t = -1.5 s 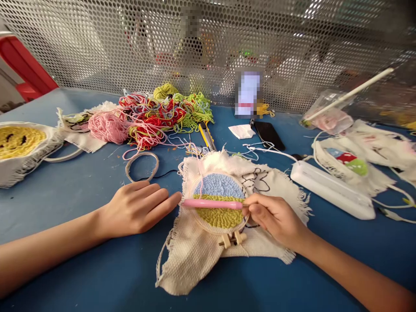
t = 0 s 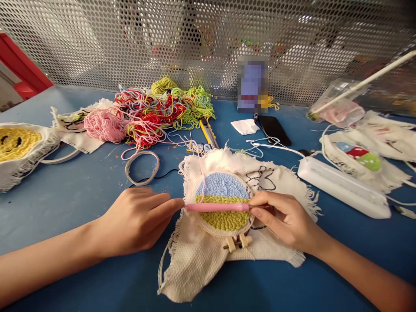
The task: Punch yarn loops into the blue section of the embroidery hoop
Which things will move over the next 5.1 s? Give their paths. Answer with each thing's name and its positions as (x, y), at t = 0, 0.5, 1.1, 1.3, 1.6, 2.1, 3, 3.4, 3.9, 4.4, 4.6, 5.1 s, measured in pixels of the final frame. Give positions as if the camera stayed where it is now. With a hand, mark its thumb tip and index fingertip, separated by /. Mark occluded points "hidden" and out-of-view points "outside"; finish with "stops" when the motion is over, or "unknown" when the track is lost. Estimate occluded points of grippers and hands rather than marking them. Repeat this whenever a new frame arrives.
pink punch needle: (218, 207) (222, 205) (225, 197) (228, 195) (229, 197) (229, 189) (232, 192) (230, 192) (231, 195) (232, 194) (231, 192) (230, 189)
left hand: (171, 210)/(184, 206) (170, 207)/(185, 200) (174, 198)/(186, 202) (172, 193)/(185, 195) (177, 194)/(188, 196) (186, 188)/(197, 187) (184, 189)/(197, 188) (179, 188)/(193, 189) (182, 192)/(190, 196) (184, 193)/(193, 195) (186, 191)/(193, 191) (181, 182)/(187, 173)
right hand: (253, 209)/(249, 214) (255, 202)/(256, 218) (258, 198)/(260, 213) (259, 192)/(261, 211) (260, 196)/(261, 212) (261, 197)/(257, 201) (262, 194)/(258, 205) (260, 193)/(260, 207) (261, 191)/(260, 204) (262, 193)/(259, 206) (260, 194)/(256, 204) (259, 193)/(252, 199)

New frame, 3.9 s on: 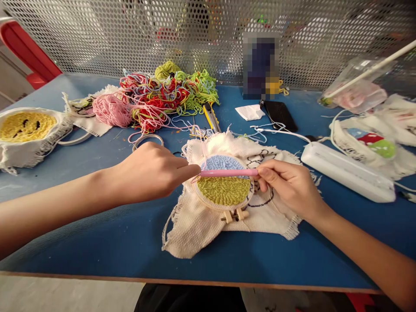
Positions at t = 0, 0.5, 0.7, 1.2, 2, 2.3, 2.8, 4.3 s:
pink punch needle: (229, 172) (231, 171) (229, 169) (229, 169) (234, 179) (235, 177) (237, 179) (242, 179)
thin wire threader: hidden hidden hidden (197, 168) (190, 182) (183, 180) (192, 181) (215, 179)
left hand: (183, 168)/(190, 173) (185, 169)/(193, 172) (187, 167)/(193, 168) (182, 161)/(188, 153) (179, 190)/(189, 178) (161, 179)/(169, 177) (171, 184)/(179, 182) (201, 183)/(204, 183)
right hand: (259, 170)/(257, 182) (260, 171)/(256, 184) (258, 172)/(254, 183) (257, 172)/(250, 178) (250, 180)/(246, 177) (250, 179)/(248, 177) (252, 180)/(249, 182) (254, 183)/(241, 176)

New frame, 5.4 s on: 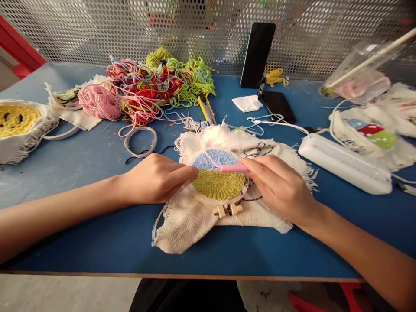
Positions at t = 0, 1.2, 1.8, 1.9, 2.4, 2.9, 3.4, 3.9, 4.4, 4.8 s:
pink punch needle: (240, 168) (237, 169) (242, 162) (244, 160) (268, 159) (279, 167) (229, 172) (245, 166) (252, 166) (250, 169)
thin wire threader: (207, 170) (208, 170) (190, 160) (186, 157) (169, 156) (163, 156) (166, 161) (164, 158) (161, 160) (161, 161)
pink yarn strand: (209, 159) (206, 159) (208, 170) (208, 170) (206, 166) (204, 162) (204, 163) (207, 163) (211, 170) (211, 170)
left hand: (188, 177)/(193, 178) (192, 174)/(195, 177) (167, 166)/(173, 172) (161, 165)/(167, 171) (142, 164)/(149, 170) (138, 164)/(144, 171) (138, 169)/(146, 175) (138, 167)/(145, 173) (140, 168)/(146, 173) (141, 168)/(148, 175)
right hand: (254, 175)/(237, 161) (249, 175)/(235, 159) (252, 169)/(236, 156) (253, 168)/(236, 157) (258, 160)/(252, 155) (257, 151)/(248, 146) (222, 156)/(222, 157) (240, 153)/(238, 152) (245, 152)/(244, 152) (246, 152)/(246, 157)

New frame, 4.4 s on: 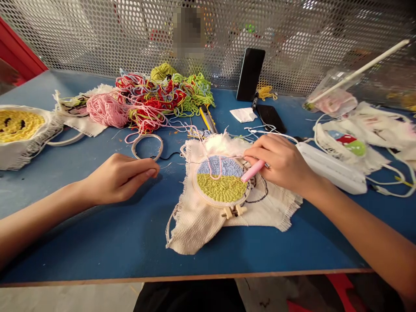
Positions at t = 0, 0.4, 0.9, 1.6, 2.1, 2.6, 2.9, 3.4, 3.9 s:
pink punch needle: (254, 170) (252, 173) (254, 171) (276, 149) (258, 181) (273, 197) (274, 171) (256, 177) (275, 159)
thin wire threader: (171, 165) (171, 166) (181, 165) (180, 160) (182, 162) (182, 165) (182, 168) stops
pink yarn strand: (216, 174) (215, 174) (216, 174) (228, 160) (227, 166) (217, 168) stops
left hand: (152, 173)/(157, 178) (153, 173)/(158, 179) (162, 171)/(167, 168) (155, 170)/(163, 168) (160, 172)/(169, 166) (157, 173)/(170, 166) (155, 175)/(169, 168) stops
right hand: (247, 158)/(246, 158) (248, 158)/(248, 163) (249, 159)/(251, 165) (259, 149)/(255, 155) (237, 180)/(225, 174) (248, 173)/(236, 168) (258, 157)/(249, 146) (248, 157)/(241, 153) (250, 149)/(250, 160)

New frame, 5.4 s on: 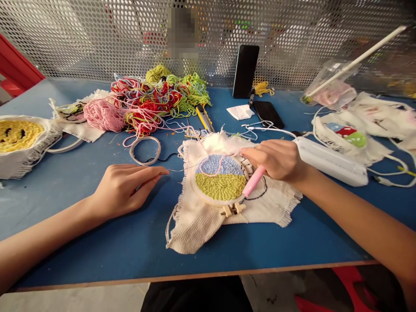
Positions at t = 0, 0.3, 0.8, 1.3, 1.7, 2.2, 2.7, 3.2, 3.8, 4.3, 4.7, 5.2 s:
pink punch needle: (255, 180) (256, 181) (257, 182) (263, 177) (265, 174) (263, 173) (264, 170) (260, 168) (257, 155) (262, 151) (264, 156) (264, 168)
thin wire threader: (178, 171) (178, 171) (178, 172) (178, 172) (178, 172) (178, 172) (178, 172) (178, 174) (177, 172) (176, 165) (172, 159) (170, 159)
pink yarn strand: (216, 170) (217, 170) (215, 169) (214, 167) (214, 167) (213, 166) (213, 166) (213, 166) (212, 165) (210, 161) (207, 158) (206, 159)
left hand: (156, 178)/(167, 173) (157, 179)/(168, 174) (156, 179)/(167, 174) (157, 180)/(168, 175) (155, 180)/(169, 175) (156, 181)/(168, 175) (156, 180)/(168, 175) (157, 182)/(168, 176) (153, 179)/(166, 173) (153, 172)/(164, 168) (151, 168)/(162, 163) (148, 167)/(159, 163)
right hand: (246, 158)/(237, 154) (246, 158)/(236, 155) (244, 161)/(243, 163) (243, 158)/(245, 166) (241, 158)/(247, 167) (241, 158)/(245, 167) (240, 155)/(243, 168) (239, 157)/(243, 169) (233, 153)/(231, 155) (234, 154)/(239, 153) (233, 156)/(238, 157) (242, 157)/(233, 162)

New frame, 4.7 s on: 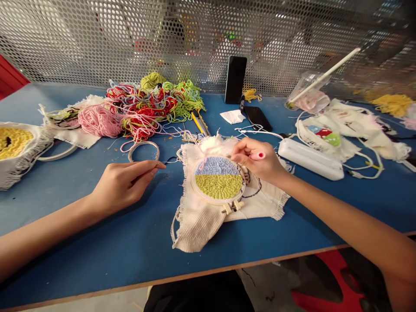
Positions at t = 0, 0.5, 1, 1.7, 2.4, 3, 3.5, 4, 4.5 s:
pink punch needle: (258, 156) (259, 167) (254, 176) (248, 173) (249, 166) (273, 149) (263, 150) (245, 171) (246, 171)
thin wire threader: (173, 162) (171, 162) (168, 165) (169, 169) stops
left hand: (153, 171)/(163, 167) (150, 171)/(161, 166) (146, 174)/(157, 169) (150, 177)/(159, 173) stops
right hand: (231, 157)/(235, 158) (239, 158)/(230, 162) (253, 174)/(228, 175) (235, 161)/(231, 154) (232, 155)/(230, 155) (246, 141)/(236, 144) (259, 150)/(241, 154) (232, 161)/(229, 154) (230, 162)/(228, 163)

